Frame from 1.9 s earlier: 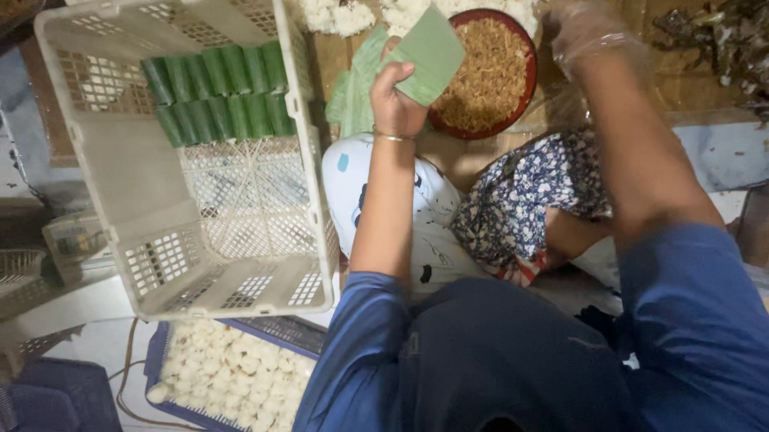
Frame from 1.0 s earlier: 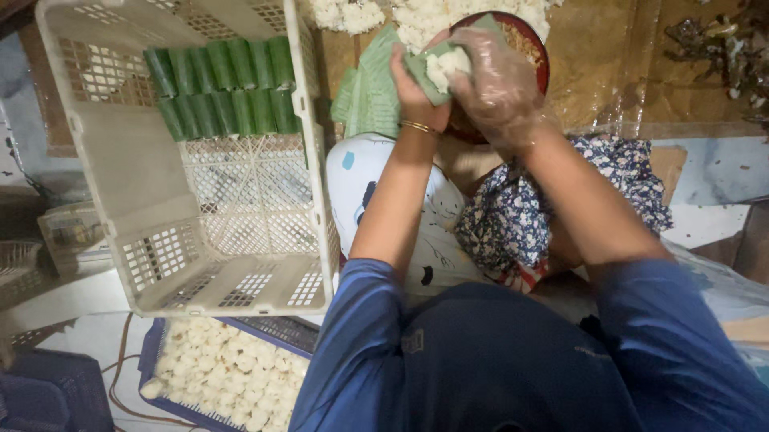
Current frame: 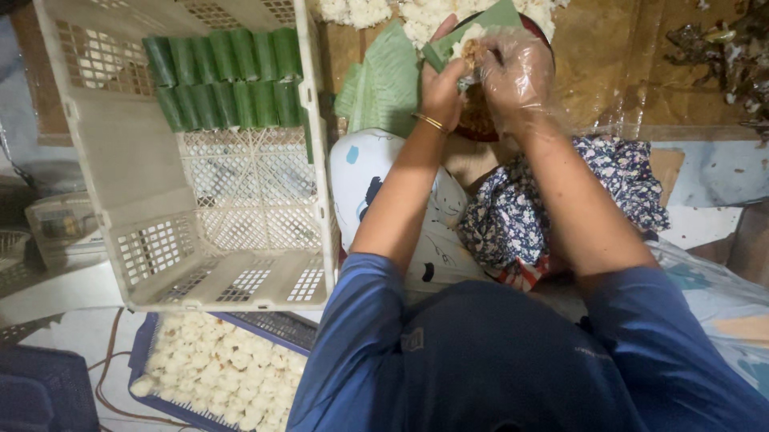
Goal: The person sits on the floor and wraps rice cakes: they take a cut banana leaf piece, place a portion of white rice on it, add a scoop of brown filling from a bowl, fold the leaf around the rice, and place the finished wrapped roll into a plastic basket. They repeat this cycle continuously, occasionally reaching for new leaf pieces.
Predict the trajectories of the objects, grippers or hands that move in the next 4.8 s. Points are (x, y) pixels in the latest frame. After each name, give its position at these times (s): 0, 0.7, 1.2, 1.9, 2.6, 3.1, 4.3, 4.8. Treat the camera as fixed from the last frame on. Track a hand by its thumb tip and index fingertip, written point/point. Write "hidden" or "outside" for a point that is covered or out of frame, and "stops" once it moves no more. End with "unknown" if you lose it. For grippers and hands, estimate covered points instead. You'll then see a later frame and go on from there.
banana leaf piece for a rice roll: (471, 38) (476, 45) (469, 60) (500, 50) (480, 12) (478, 7) (282, 146) (293, 141)
left hand: (464, 65)/(455, 18) (401, 45)/(456, 23) (423, 39)/(464, 33) (446, 30)/(453, 27) (433, 35)/(433, 34) (462, 41)/(456, 28) (302, 134)/(282, 122) (316, 144)/(291, 131)
right hand: (483, 49)/(483, 43) (478, 63)/(475, 55) (484, 50)/(469, 36) (467, 63)/(462, 59) (460, 55)/(453, 41) (470, 45)/(466, 20) unknown

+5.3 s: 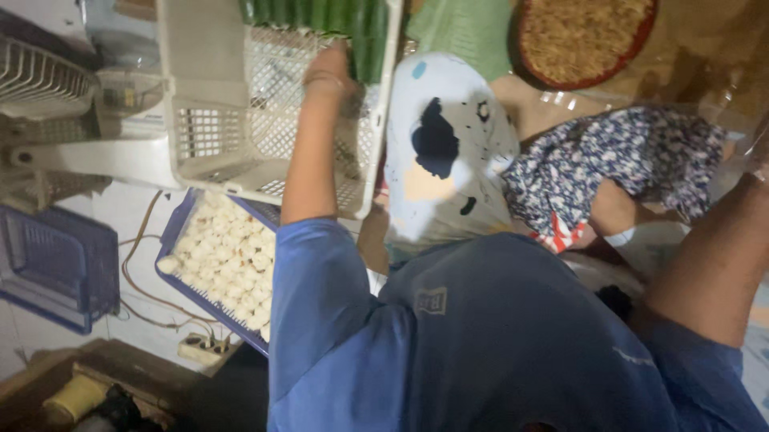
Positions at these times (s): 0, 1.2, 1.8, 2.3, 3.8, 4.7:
navy floral cloth: (607, 162) (634, 166) (615, 122) (624, 160) (565, 161) (565, 161)
left hand: (352, 80)/(338, 39) (589, 105)/(598, 96) (542, 98)/(568, 95) (526, 186)/(524, 181) (474, 2)/outside (472, 20)/outside
right hand: (716, 82)/(733, 59) outside (724, 114)/(730, 111) (722, 209)/(725, 182) outside outside

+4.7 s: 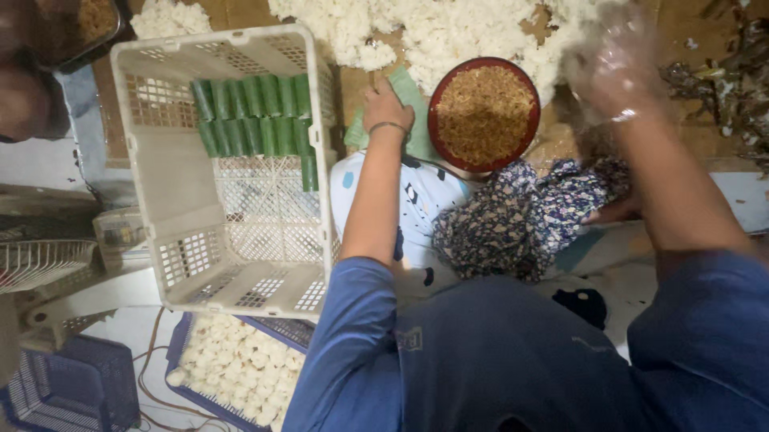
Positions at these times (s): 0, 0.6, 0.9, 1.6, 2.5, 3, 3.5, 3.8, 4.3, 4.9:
banana leaf piece for a rice roll: hidden hidden (407, 104) (380, 65) (448, 107) (463, 96) (441, 109) (442, 115) (450, 101) (451, 94)
left hand: (408, 109)/(380, 79) (417, 126)/(396, 94) (404, 117)/(388, 90) (386, 70)/(373, 64) (423, 128)/(433, 91) (441, 113)/(446, 82) (412, 130)/(422, 89) (418, 129)/(428, 94) (434, 100)/(455, 68) (402, 72)/(457, 56)
right hand: (565, 71)/(562, 61) (462, 40)/(446, 7) (542, 19)/outside (578, 70)/(587, 58) (570, 68)/(574, 55) (570, 86)/(569, 75) (562, 62)/(563, 50) (579, 82)/(578, 69) (497, 86)/(488, 66) (482, 127)/(492, 113)

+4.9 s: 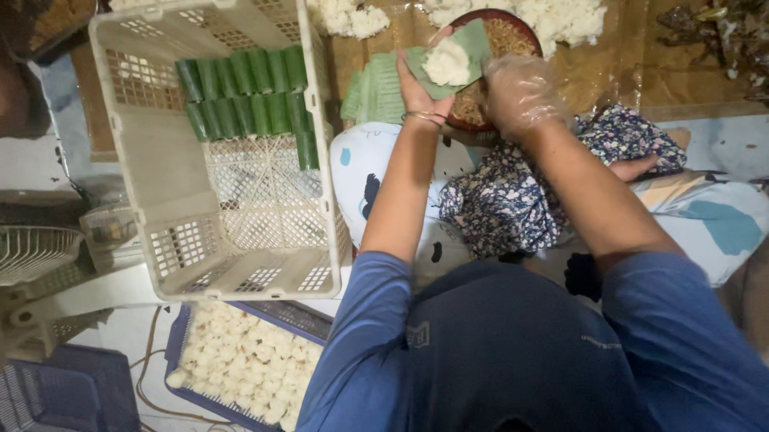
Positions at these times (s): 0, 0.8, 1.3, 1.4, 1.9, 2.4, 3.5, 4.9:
banana leaf piece for a rice roll: (447, 60) (436, 65) (452, 63) (459, 61) (477, 55) (475, 62) (483, 62) (470, 62)
left hand: (395, 40)/(451, 17) (386, 56)/(414, 37) (411, 47)/(451, 23) (418, 49)/(458, 27) (419, 52)/(453, 36) (418, 51)/(450, 55) (426, 49)/(460, 57) (420, 45)/(453, 49)
right hand: (482, 90)/(490, 74) (492, 78)/(502, 62) (475, 61)/(480, 58) (474, 68)/(479, 63) (507, 67)/(501, 53) (499, 52)/(487, 44) (470, 69)/(456, 56) (545, 22)/(558, 8)

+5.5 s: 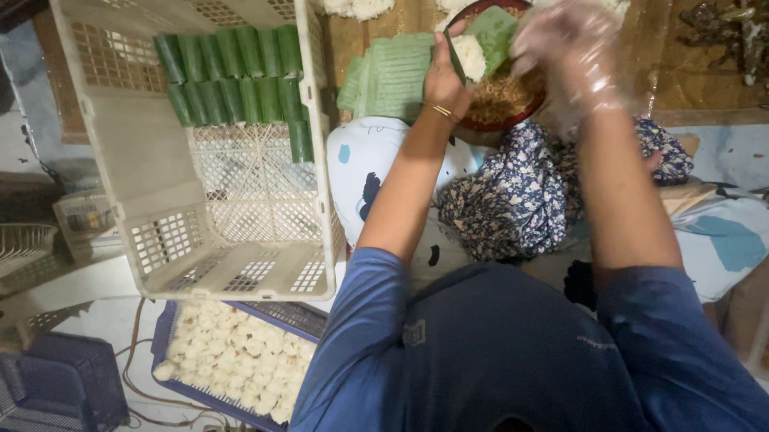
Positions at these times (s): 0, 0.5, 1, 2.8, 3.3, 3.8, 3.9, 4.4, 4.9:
banana leaf piece for a rice roll: (481, 48) (486, 46) (484, 47) (482, 18) (497, 24) (284, 137) (285, 132) (279, 143) (279, 143)
navy floral cloth: (523, 197) (523, 197) (523, 197) (523, 197) (523, 197) (523, 197) (523, 197) (523, 197) (561, 172)
left hand: (437, 27)/(466, 16) (444, 27)/(468, 14) (457, 36)/(449, 17) (469, 17)/outside (503, 13)/(500, 9) (296, 128)/(277, 114) (299, 120)/(266, 114) (520, 116)/(514, 112) (669, 185)/(678, 170)
right hand: (521, 35)/(527, 32) (485, 77)/(474, 55) (482, 72)/(475, 68) (504, 48)/(503, 33) (517, 48)/outside (566, 49)/(583, 8) (559, 55)/(579, 15) (554, 112)/(550, 93) (767, 147)/outside

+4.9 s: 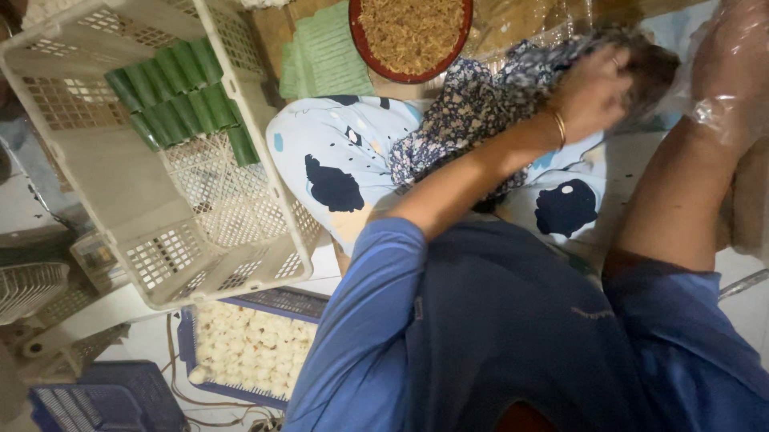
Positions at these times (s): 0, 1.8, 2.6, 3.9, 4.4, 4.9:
banana leaf piece for a rice roll: hidden (343, 47) outside (382, 1) outside outside
navy floral cloth: (517, 106) (490, 138) stops
left hand: (634, 91)/(643, 72) (327, 14)/(323, 11) outside (326, 9)/outside (355, 1)/outside outside
right hand: (712, 18)/outside outside outside (418, 21)/(431, 13) (390, 9)/(382, 1) (395, 28)/(377, 12)

